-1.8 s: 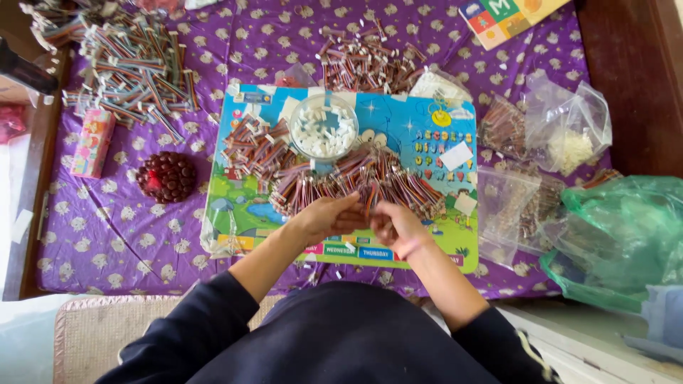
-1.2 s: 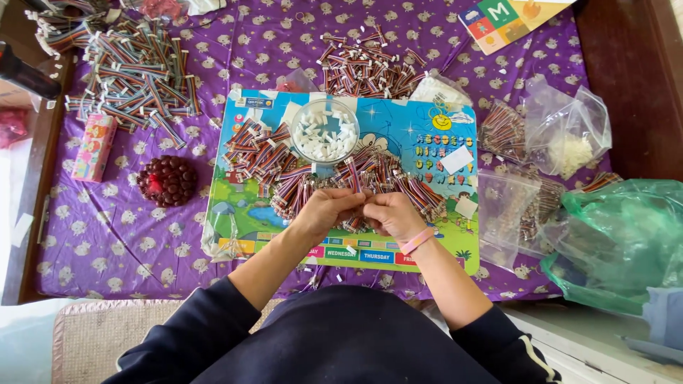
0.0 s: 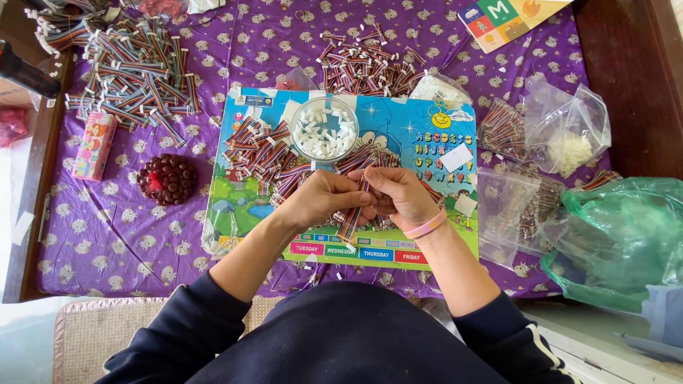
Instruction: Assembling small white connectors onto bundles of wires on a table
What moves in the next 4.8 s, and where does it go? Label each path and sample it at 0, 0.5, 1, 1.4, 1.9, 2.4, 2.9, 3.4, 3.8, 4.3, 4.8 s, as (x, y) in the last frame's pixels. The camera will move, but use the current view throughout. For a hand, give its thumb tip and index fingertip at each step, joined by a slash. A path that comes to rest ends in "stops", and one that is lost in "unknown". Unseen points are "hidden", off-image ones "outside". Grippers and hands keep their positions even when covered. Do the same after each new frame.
multicolored ribbon wire: (353, 213) (351, 209) (351, 209) (344, 211) (358, 194) (358, 192) (346, 202) (349, 221) (325, 214) stops
left hand: (371, 196)/(370, 205) (371, 197)/(370, 204) (370, 195)/(369, 204) (366, 198)/(365, 206) (364, 178)/(367, 182) (359, 185)/(362, 187) (355, 195)/(360, 198) (357, 222)/(361, 225) (347, 212)/(349, 214) (350, 212)/(352, 213) (351, 215)/(352, 215)
right hand: (364, 169)/(351, 173) (372, 170)/(362, 178) (367, 166)/(375, 190) (362, 168)/(365, 189) (370, 163)/(372, 188) (371, 170)/(362, 173) (364, 186)/(357, 180) (354, 202)/(347, 194) (367, 200)/(357, 190) (368, 203)/(358, 191) (365, 206)/(358, 194)

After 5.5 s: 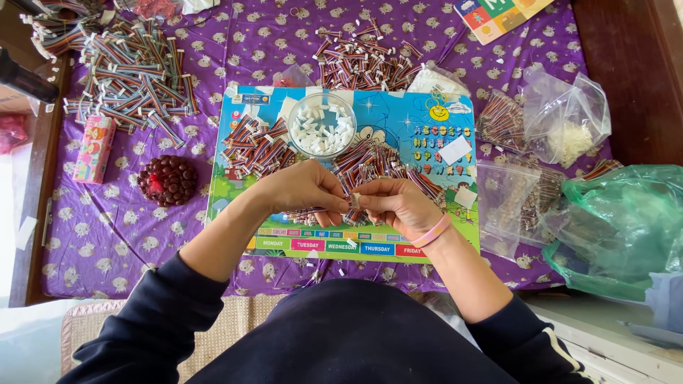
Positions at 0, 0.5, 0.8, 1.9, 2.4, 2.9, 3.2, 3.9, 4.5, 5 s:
multicolored ribbon wire: (333, 207) (345, 200) (345, 197) (347, 189) (347, 193) (347, 195) (345, 184) hidden hidden hidden
multicolored ribbon wire: hidden hidden hidden hidden hidden hidden hidden hidden (366, 197) (376, 169)
left hand: (347, 209)/(348, 209) (347, 205)/(348, 211) (344, 201)/(346, 209) (346, 191)/(346, 208) (347, 197)/(350, 210) (347, 196)/(347, 208) (348, 186)/(345, 191) (346, 203)/(331, 200) (365, 214)/(363, 201) (364, 189)/(369, 189)
right hand: (359, 201)/(355, 191) (353, 200)/(354, 190) (348, 200)/(348, 191) (353, 190)/(352, 183) (352, 197)/(351, 190) (347, 197)/(347, 191) (351, 188)/(352, 182) (375, 188)/(370, 187) (358, 204)/(363, 213) (379, 196)/(378, 199)

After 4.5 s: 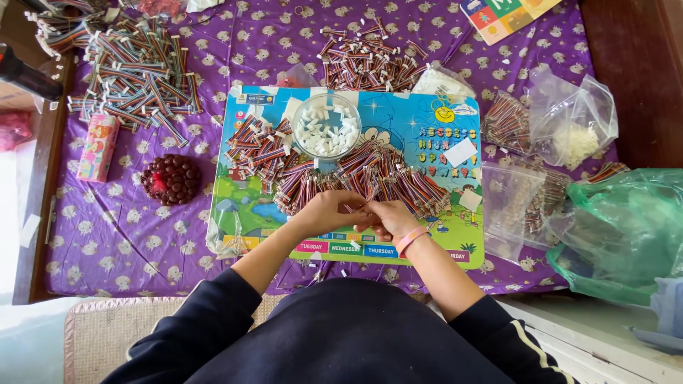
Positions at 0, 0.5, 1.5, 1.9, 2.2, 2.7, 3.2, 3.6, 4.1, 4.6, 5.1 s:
multicolored ribbon wire: (368, 199) (379, 172) (361, 187) (367, 211) (361, 204) (361, 202) (356, 210) (369, 184) (361, 187) (354, 202) (359, 203)
left hand: (367, 217)/(365, 204) (366, 191)/(371, 191) (360, 155)/(371, 159) (397, 192)/(384, 206) (388, 193)/(369, 211) (385, 185)/(377, 202) (384, 190)/(380, 205) (375, 179)/(377, 188) (362, 182)/(366, 190) (367, 200)/(375, 204) (370, 202)/(379, 206)
right hand: (360, 206)/(365, 216) (381, 199)/(381, 202) (367, 207)/(366, 216) (371, 167)/(365, 171) (376, 173)/(368, 173) (381, 168)/(374, 175) (371, 166)/(366, 172) (376, 162)/(368, 172) (381, 191)/(371, 170) (374, 199)/(368, 186) (377, 197)/(369, 187)

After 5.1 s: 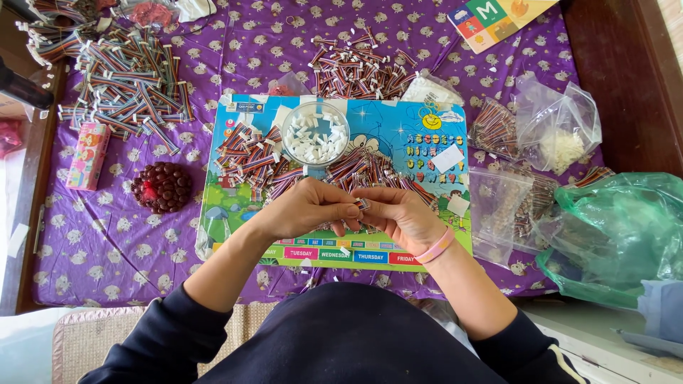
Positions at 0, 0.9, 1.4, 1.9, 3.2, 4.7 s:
multicolored ribbon wire: (347, 211) (325, 217) (320, 214) (320, 216) (318, 220) (342, 210)
left hand: (357, 210)/(366, 213) (351, 215)/(354, 222) (351, 214)/(353, 221) (352, 217)/(351, 222) (351, 219)/(354, 225) (345, 207)/(352, 219)

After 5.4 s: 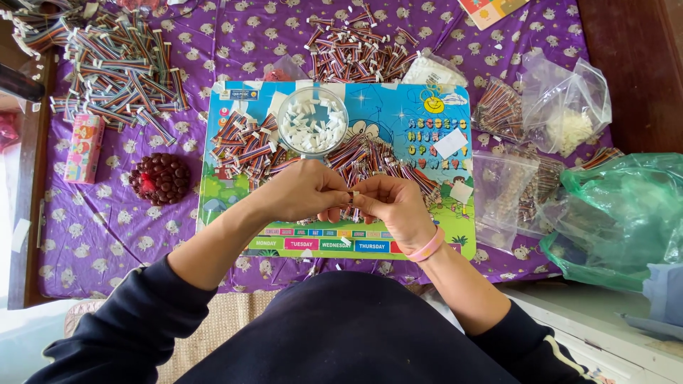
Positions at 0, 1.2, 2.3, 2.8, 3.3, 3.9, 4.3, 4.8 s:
clear round bowl of white connectors: (313, 121) (313, 121) (313, 121) (313, 121) (302, 127) (325, 112) stops
multicolored ribbon wire: (346, 196) (350, 185) (348, 182) (340, 189) (236, 134) (262, 143) hidden hidden
left hand: (346, 195)/(347, 211) (350, 188)/(345, 193) (345, 191)/(337, 198) (338, 195)/(331, 198) (255, 148)/(254, 145) (262, 148)/(264, 144) (297, 158)/(294, 148) (273, 139)/(252, 122)
right hand: (352, 197)/(351, 191) (366, 185)/(359, 181) (362, 187)/(359, 182) (348, 189)/(347, 187) (313, 143)/(311, 135) (319, 133)/(321, 121) (320, 120)/(328, 117) (315, 130)/(329, 121)

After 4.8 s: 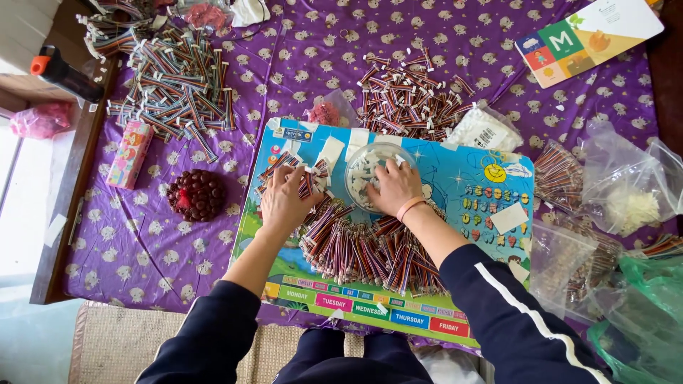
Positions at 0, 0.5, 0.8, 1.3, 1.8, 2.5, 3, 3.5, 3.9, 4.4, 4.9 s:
clear round bowl of white connectors: (380, 175) (428, 163) (445, 163) (468, 175) (482, 176) stops
multicolored ribbon wire: hidden hidden hidden hidden hidden (381, 254) (412, 241) (415, 258) (414, 252) (413, 306) (405, 298)
large heap of ribbon wires: (371, 249) (389, 249) (410, 250) (445, 260) (464, 270) stops
handful of small white connectors: hidden hidden hidden hidden hidden (492, 170) (436, 291) (445, 313) (450, 309) (457, 302) (449, 306)
left hand: (323, 195)/(304, 173) (332, 229)/(310, 211) (359, 249)/(331, 232) (395, 257)/(362, 233) (349, 227)/(346, 223) (376, 255)/(376, 252) (410, 253)/(411, 249) (421, 269)/(400, 210) (426, 274)/(432, 287) (435, 289)/(438, 300) (423, 286)/(425, 292)
right hand: (365, 186)/(380, 178) (397, 176)/(422, 156) (422, 179)/(433, 157) (438, 189)/(447, 174) (461, 156)/(466, 160) (499, 147)/(492, 146) (414, 262)/(406, 270) (417, 277)/(414, 293) (410, 293)/(415, 303) (434, 271)/(430, 282) (427, 267)/(422, 280)

